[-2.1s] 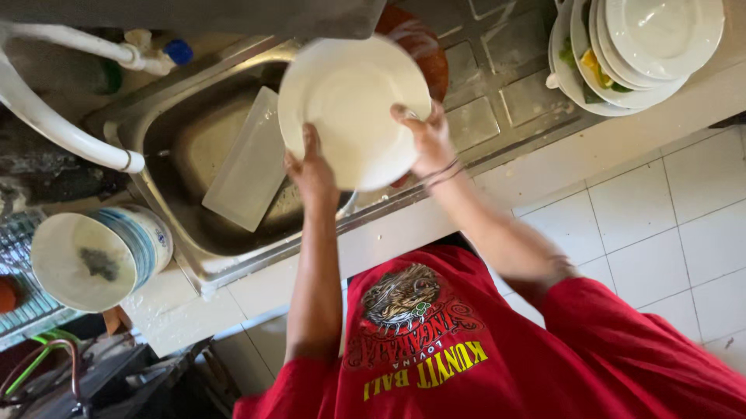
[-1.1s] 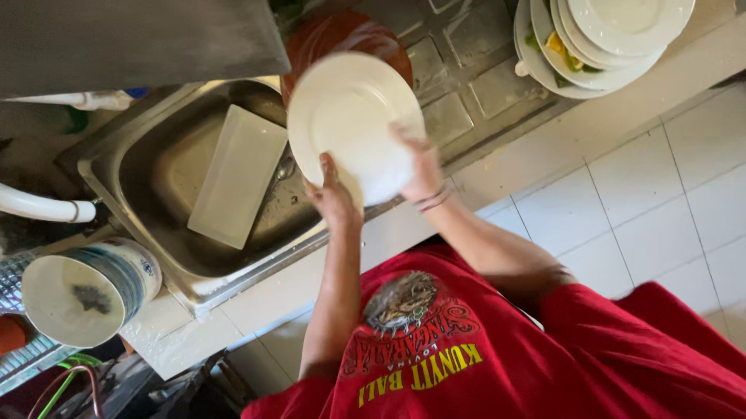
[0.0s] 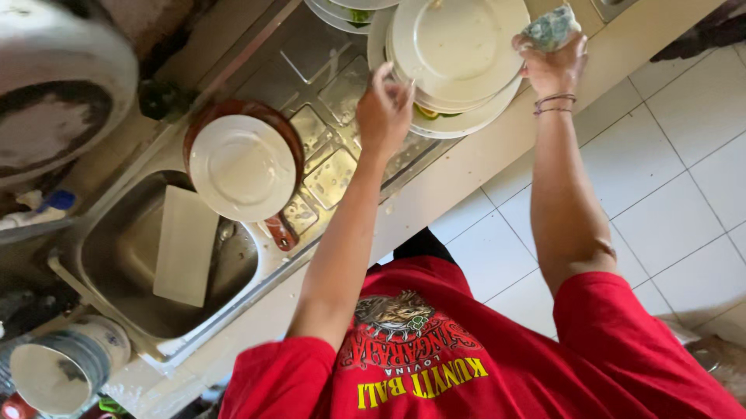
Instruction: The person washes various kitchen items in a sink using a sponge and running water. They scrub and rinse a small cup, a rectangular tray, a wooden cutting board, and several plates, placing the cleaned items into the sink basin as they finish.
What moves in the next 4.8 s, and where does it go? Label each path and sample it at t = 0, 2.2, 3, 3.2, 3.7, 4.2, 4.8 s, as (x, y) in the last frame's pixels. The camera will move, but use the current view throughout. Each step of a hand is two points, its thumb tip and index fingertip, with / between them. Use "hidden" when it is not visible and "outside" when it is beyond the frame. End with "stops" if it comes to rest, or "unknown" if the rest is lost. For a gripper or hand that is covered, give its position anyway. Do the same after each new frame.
white plate with crumbs: (459, 41) outside (121, 374) (97, 380) (66, 393) (58, 392) (77, 363)
yellow-green sponge: (549, 29) (100, 377) (207, 287) (222, 297) (190, 238) (186, 247) (199, 224)
left hand: (407, 90)/(386, 69) (248, 328)/(235, 314) (226, 296)/(211, 284) (225, 299)/(204, 288) (209, 306)/(189, 293) (206, 308)/(187, 290) (228, 301)/(206, 288)
right hand: (520, 40)/(548, 30) (121, 360)/(100, 361) (212, 278)/(189, 263) (212, 285)/(188, 269) (220, 269)/(203, 244) (214, 274)/(200, 262) (204, 242)/(203, 232)

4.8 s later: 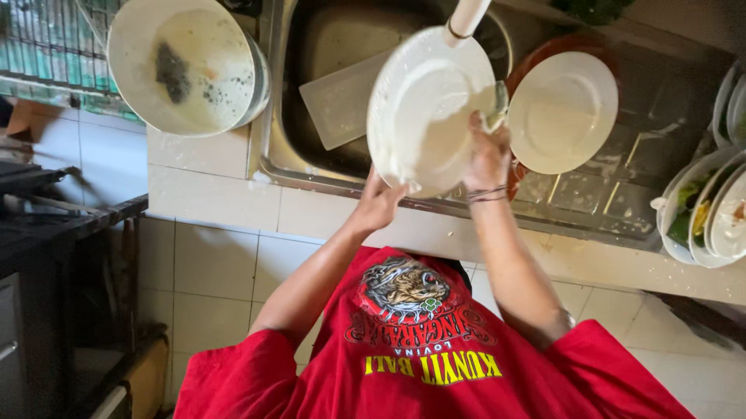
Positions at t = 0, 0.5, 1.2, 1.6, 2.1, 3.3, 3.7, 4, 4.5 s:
white plate with crumbs: (430, 112) (434, 152) (407, 121) (394, 171) (361, 141) (343, 129) (338, 127) (349, 139) (300, 92)
yellow-green sponge: (495, 107) (379, 130) (408, 170) (216, 133) hidden hidden hidden hidden hidden
steel wool scourer: (171, 72) (171, 72) (171, 72) (171, 72) hidden (338, 171) (364, 153) (332, 164) (408, 174)
left hand: (399, 177)/(391, 140) (385, 177)/(396, 157) (374, 169)/(366, 135) (356, 215)/(335, 178) (325, 202)/(317, 173) (327, 168)/(320, 140) (317, 162)/(312, 149) (321, 160)/(332, 158) (282, 116)/(269, 106)
right hand: (470, 120)/(474, 110) (403, 154)/(396, 105) (416, 173)/(404, 164) (225, 118)/(218, 108) unknown

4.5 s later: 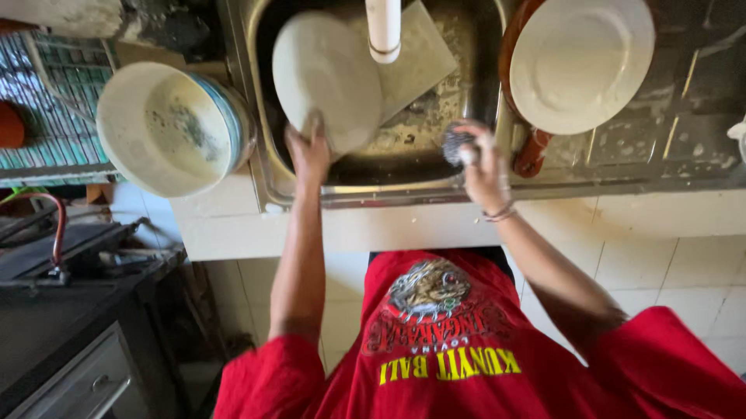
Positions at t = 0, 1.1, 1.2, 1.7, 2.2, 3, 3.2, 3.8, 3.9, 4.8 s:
large white plate: (580, 61) (580, 61) (580, 61) (580, 61) (536, 35) (317, 26) (345, 21) stops
white plate with crumbs: (326, 84) (330, 16) (331, 16) (321, 15) (321, 15) hidden hidden hidden hidden hidden
steel wool scourer: (458, 144) (494, 161) (495, 158) (644, 125) hidden hidden hidden (645, 131) stops
left hand: (316, 115)/(301, 108) (313, 3)/outside (314, 9)/outside (387, 28)/(369, 13) (472, 65)/(454, 38) (285, 69)/(264, 52) (292, 76)/(268, 57) (495, 87)/(498, 79) (629, 116)/(641, 100) outside
right hand: (465, 144)/(458, 128) (519, 161)/(513, 142) (522, 158)/(517, 140) (642, 102)/(686, 96) (556, 74)/(597, 44) unknown

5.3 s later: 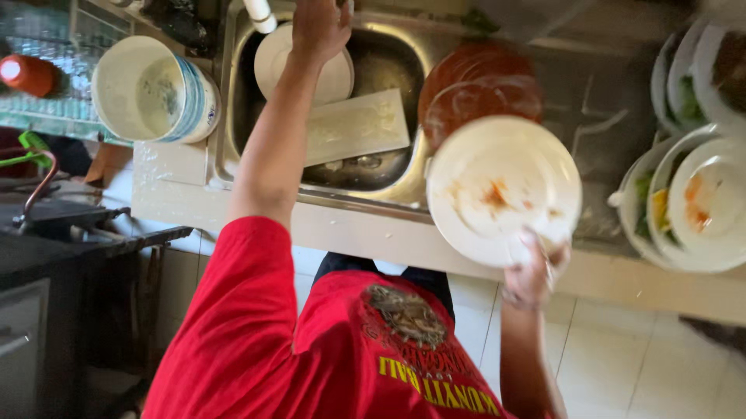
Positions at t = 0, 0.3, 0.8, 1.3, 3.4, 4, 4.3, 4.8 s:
white plate with red-brown stain: (504, 191) (369, 126) (315, 117) (346, 132) (263, 169) (323, 138) (330, 130) (330, 133)
yellow-green sponge: hidden hidden hidden hidden (198, 104) (334, 130) (310, 135) (322, 108)
left hand: (345, 4)/outside (335, 143)/(336, 121) (281, 128)/(293, 129) (327, 161)/(326, 144) (278, 192)/(275, 169) (315, 154)/(323, 141) (316, 140)/(329, 136) (315, 137)/(321, 133)
right hand: (526, 235)/(557, 215) (395, 157)/(421, 128) (280, 126)/(298, 97) (435, 170)/(441, 150) (222, 110)/(221, 102) (334, 160)/(341, 149) (311, 161)/(317, 132) (311, 131)/(325, 99)

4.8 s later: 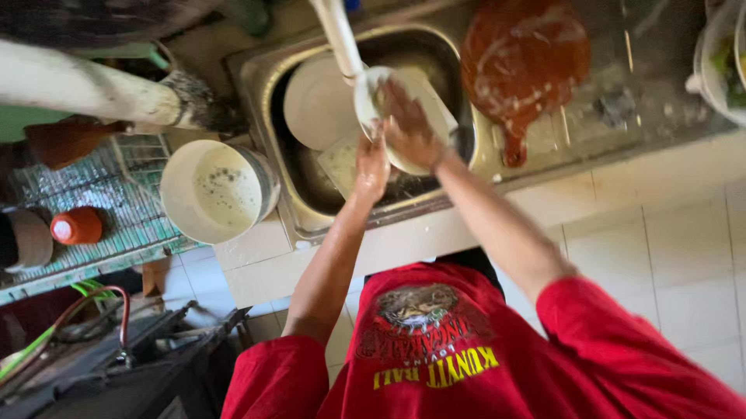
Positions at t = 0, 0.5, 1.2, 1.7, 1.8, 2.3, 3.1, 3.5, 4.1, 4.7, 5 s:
white plate with red-brown stain: (400, 119) (406, 103) (396, 129) (393, 120) (398, 104) (413, 92) (341, 167) (348, 131) stops
yellow-green sponge: (385, 95) (410, 103) (409, 82) (462, 109) (466, 125) hidden hidden (652, 82) outside outside (710, 125)
left hand: (380, 131)/(375, 126) (384, 99)/(379, 95) (370, 152)/(366, 142) (352, 153)/(331, 126) (346, 139)/(337, 134) (377, 131)/(373, 122) (320, 179)/(299, 183) (389, 122)/(381, 111) outside outside/(724, 40) (554, 5)/outside
right hand: (379, 124)/(384, 85) (403, 122)/(400, 90) (400, 111)/(400, 82) (427, 116)/(447, 108) (421, 125)/(437, 114) (425, 122)/(437, 118) (385, 146)/(380, 137) (657, 92)/(687, 83) outside outside (693, 119)/(718, 107)

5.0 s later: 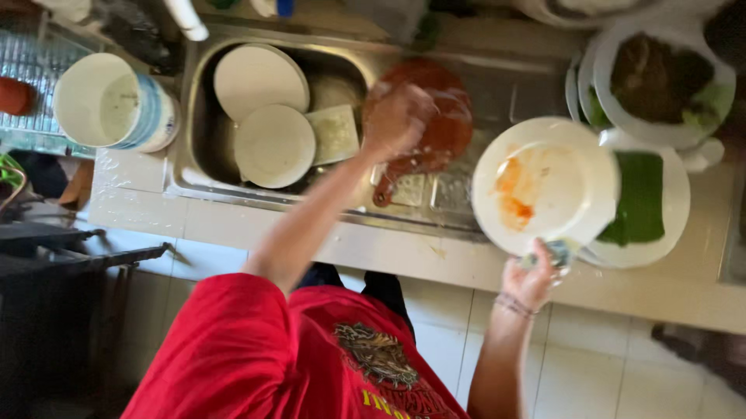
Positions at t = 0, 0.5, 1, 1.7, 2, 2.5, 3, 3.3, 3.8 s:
white plate with orange sauce: (545, 186) (297, 125) (253, 116) (279, 120) (287, 128) (273, 147) (252, 160) (256, 146) (287, 170)
yellow-green sponge: (552, 254) (331, 174) (292, 151) (299, 165) (312, 175) (268, 163) (146, 135) (212, 146) (277, 159)
left hand: (426, 110)/(421, 102) (250, 79)/(257, 64) (242, 116)/(254, 110) (305, 63)/(303, 50) (277, 70)/(292, 65) (266, 172)/(272, 153) (249, 188)/(254, 168) (255, 185)/(252, 159) (279, 194)/(275, 160)
right hand: (536, 243)/(566, 241) (317, 170)/(330, 159) (277, 148)/(289, 143) (285, 159)/(302, 157) (299, 166)/(309, 165) (255, 157)/(277, 147) (158, 137)/(152, 131) (228, 161)/(215, 136) (282, 175)/(286, 149)

